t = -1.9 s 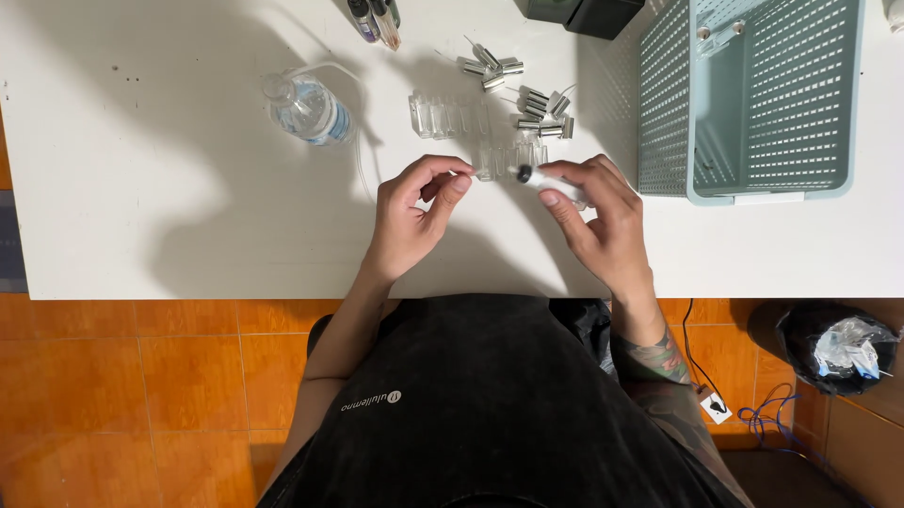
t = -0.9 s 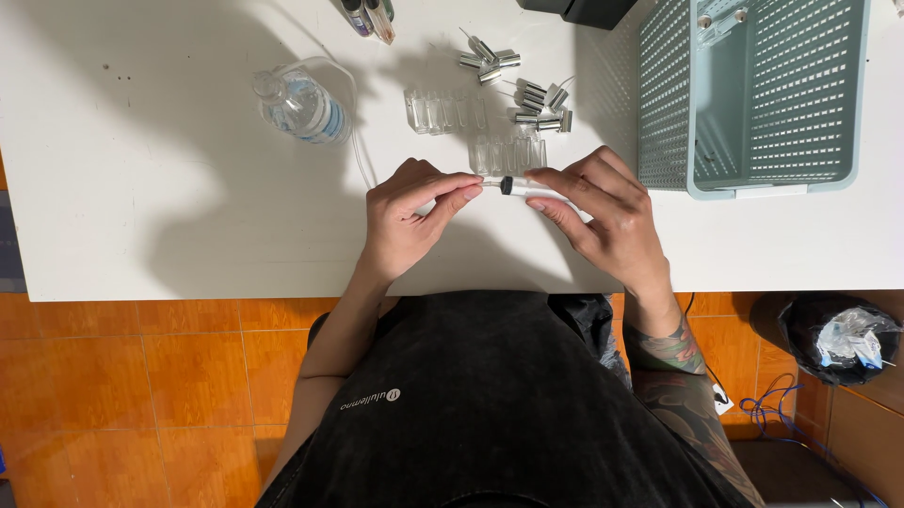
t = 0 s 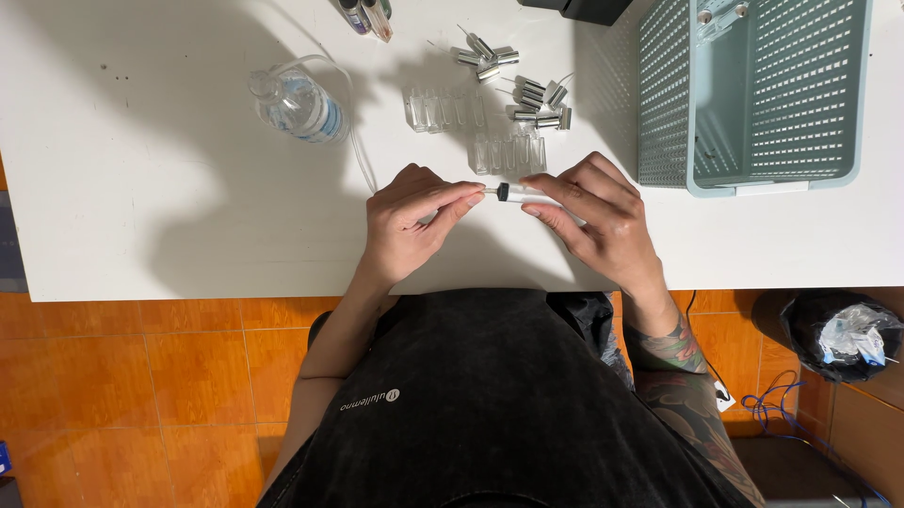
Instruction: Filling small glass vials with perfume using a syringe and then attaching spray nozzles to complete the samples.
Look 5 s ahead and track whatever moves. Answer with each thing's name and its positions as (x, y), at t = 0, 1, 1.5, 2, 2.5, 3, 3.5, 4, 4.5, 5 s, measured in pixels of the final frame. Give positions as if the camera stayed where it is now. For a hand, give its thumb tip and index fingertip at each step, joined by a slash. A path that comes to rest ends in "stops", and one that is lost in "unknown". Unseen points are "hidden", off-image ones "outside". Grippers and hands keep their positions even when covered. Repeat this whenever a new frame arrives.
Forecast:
plastic syringe: (535, 195) (534, 201) (540, 202) (584, 195) (587, 191) (586, 191) (590, 187) stops
clear tube with blue clamp: (371, 188) (370, 197) (367, 197) (452, 190) (450, 194) (449, 193) (454, 187) (452, 189) (448, 183) (448, 181)
left hand: (472, 193)/(483, 187) (485, 203)/(488, 199) (490, 210)/(494, 195) (468, 198)/(472, 183) (466, 201)/(470, 191) (461, 200)/(464, 185) (450, 200)/(463, 169) (448, 200)/(464, 168) (433, 196)/(450, 160) (436, 194)/(446, 163)
right hand: (525, 200)/(525, 181) (528, 206)/(526, 191) (534, 207)/(534, 191) (569, 204)/(575, 180) (575, 200)/(579, 178) (575, 201)/(579, 179) (579, 197)/(584, 174) (581, 194)/(585, 170) stops

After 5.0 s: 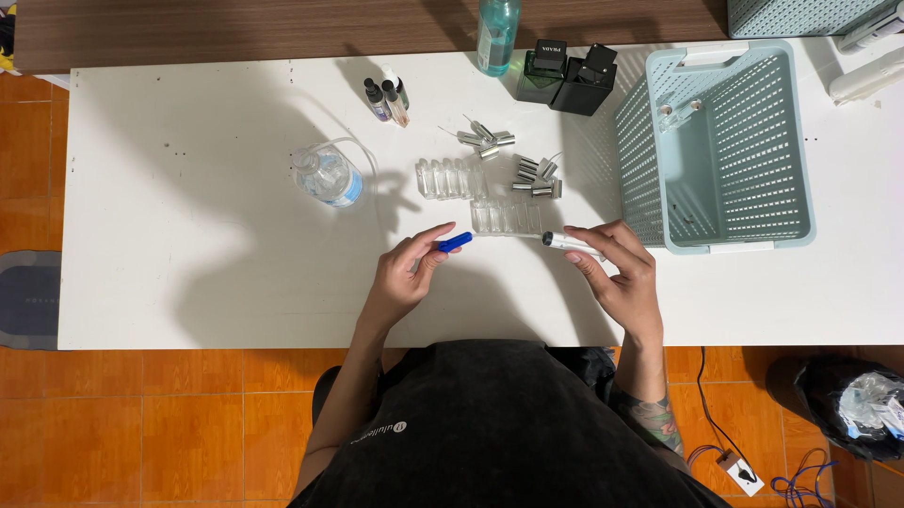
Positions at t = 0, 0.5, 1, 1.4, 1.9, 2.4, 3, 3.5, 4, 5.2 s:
plastic syringe: (572, 244) (563, 248) (498, 258) (483, 251) (456, 258) (447, 266) (453, 272) stops
clear tube with blue clamp: (453, 243) (453, 238) (415, 241) (394, 238) (383, 227) (360, 242) (369, 238) (366, 235) (364, 232) (361, 229)
left hand: (442, 254)/(452, 227) (451, 255)/(440, 216) (477, 253)/(494, 240) (454, 243)/(475, 239) (410, 226)/(446, 236) (429, 216)/(431, 263) (452, 221)/(438, 268) (446, 216)/(437, 268) (443, 214)/(433, 265) (434, 209)/(424, 260)
right hand: (567, 252)/(566, 229) (556, 256)/(554, 234) (502, 271)/(496, 239) (510, 269)/(512, 264) (481, 279)/(487, 291) (476, 286)/(485, 305) (479, 293)/(490, 309) (475, 287)/(484, 303) (478, 294)/(484, 306) (484, 300)/(489, 312)

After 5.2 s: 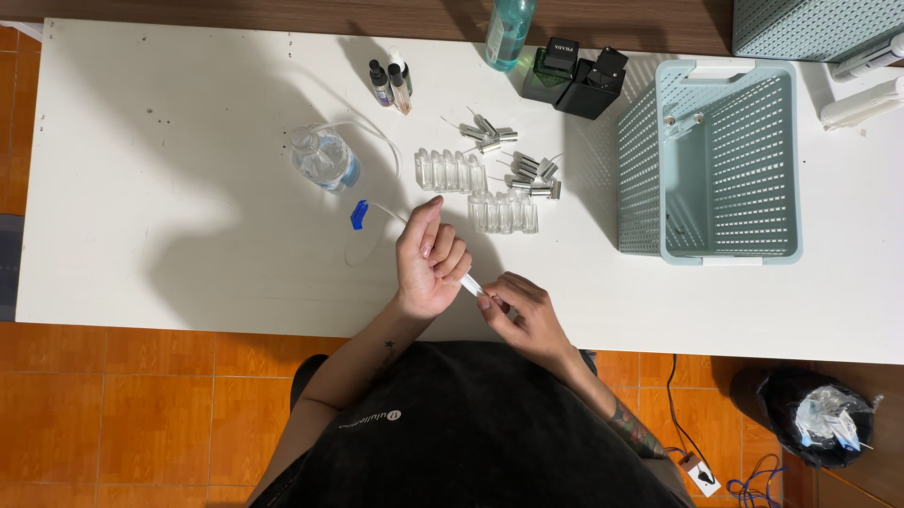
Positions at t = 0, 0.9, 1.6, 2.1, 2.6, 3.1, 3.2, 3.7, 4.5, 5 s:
plastic syringe: (451, 264) (448, 266) (447, 264) (449, 265) (471, 275) (492, 273) stops
clear tube with blue clamp: (359, 214) (355, 212) (353, 210) (361, 206) (375, 201) (383, 219) (384, 222) stops
left hand: (436, 200)/(422, 251) (431, 199)/(417, 250) (427, 197)/(413, 248) (427, 192)/(416, 243) (426, 186)/(441, 227) (419, 212)/(459, 244) (417, 218)/(461, 246) (411, 216)/(459, 244) (424, 218)/(465, 249) (426, 220)/(464, 250)
right hand: (480, 296)/(483, 308) (480, 300)/(482, 310) (481, 302)/(483, 313) (479, 303)/(483, 310) (497, 336)/(483, 267) (548, 251)/(494, 271) (549, 251)/(500, 277) (538, 261)/(480, 268) (534, 268)/(489, 287) (537, 266)/(494, 287)

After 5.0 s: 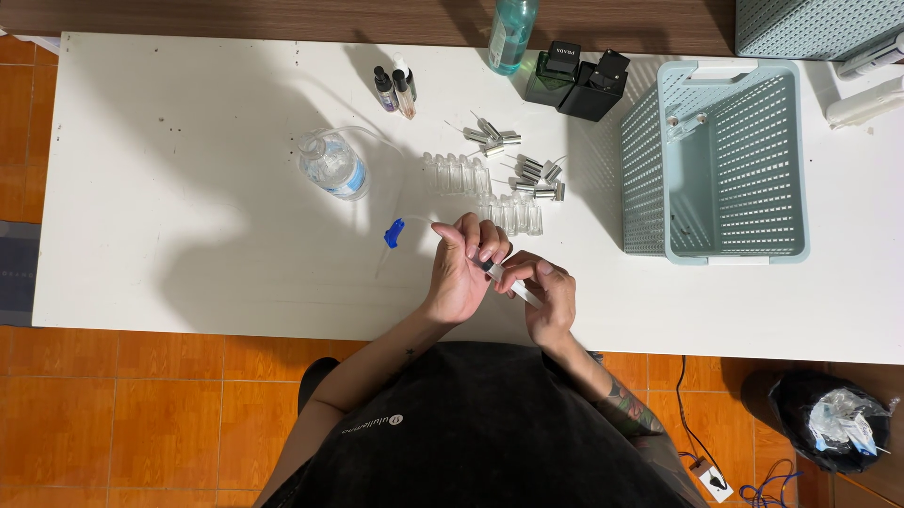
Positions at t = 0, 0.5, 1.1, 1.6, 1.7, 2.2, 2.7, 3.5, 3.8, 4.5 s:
plastic syringe: (501, 278) (501, 273) (497, 273) (479, 269) (478, 269) (472, 254) (461, 250) stops
clear tube with blue clamp: (394, 233) (396, 236) (393, 237) (385, 228) (386, 226) (365, 216) (373, 206) stops
left hand: (434, 225)/(472, 254) (437, 227)/(473, 254) (433, 224)/(468, 253) (430, 208)/(463, 243) (435, 205)/(463, 247) (407, 191)/(440, 227) (406, 190)/(438, 212) (432, 183)/(436, 229) (440, 188)/(434, 233) (443, 192)/(436, 237)
right hand: (544, 269)/(501, 291) (544, 265)/(503, 289) (537, 264)/(498, 289) (516, 262)/(478, 285) (516, 261)/(481, 284) (501, 272)/(505, 242) (490, 273)/(492, 297) (481, 287)/(486, 301) stops

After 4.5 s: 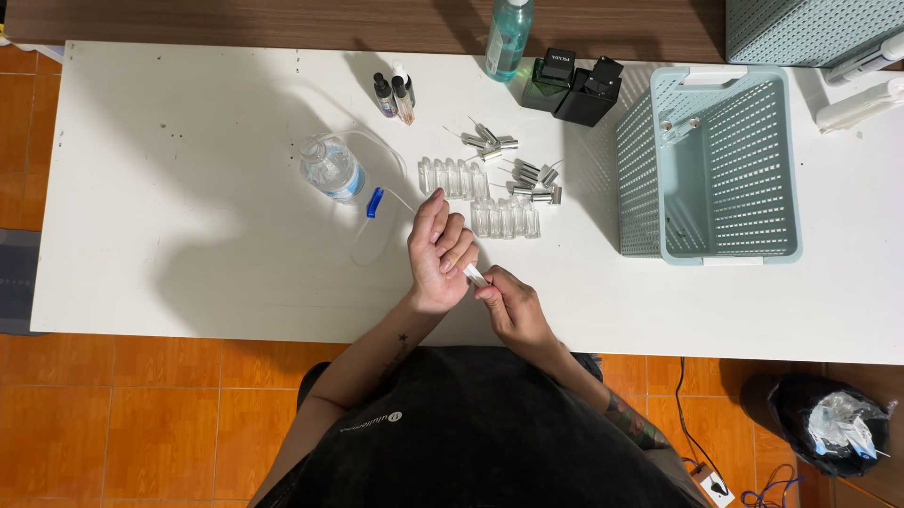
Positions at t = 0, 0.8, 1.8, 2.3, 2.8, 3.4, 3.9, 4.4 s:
left hand: (439, 192)/(433, 237) (436, 187)/(432, 234) (421, 181)/(418, 227) (420, 184)/(417, 229) (424, 194)/(421, 238) (430, 198)/(426, 240) stops
right hand: (483, 287)/(480, 297) (480, 283)/(480, 298) (482, 291)/(486, 310) (485, 293)/(481, 310) (492, 299)/(465, 300) stops

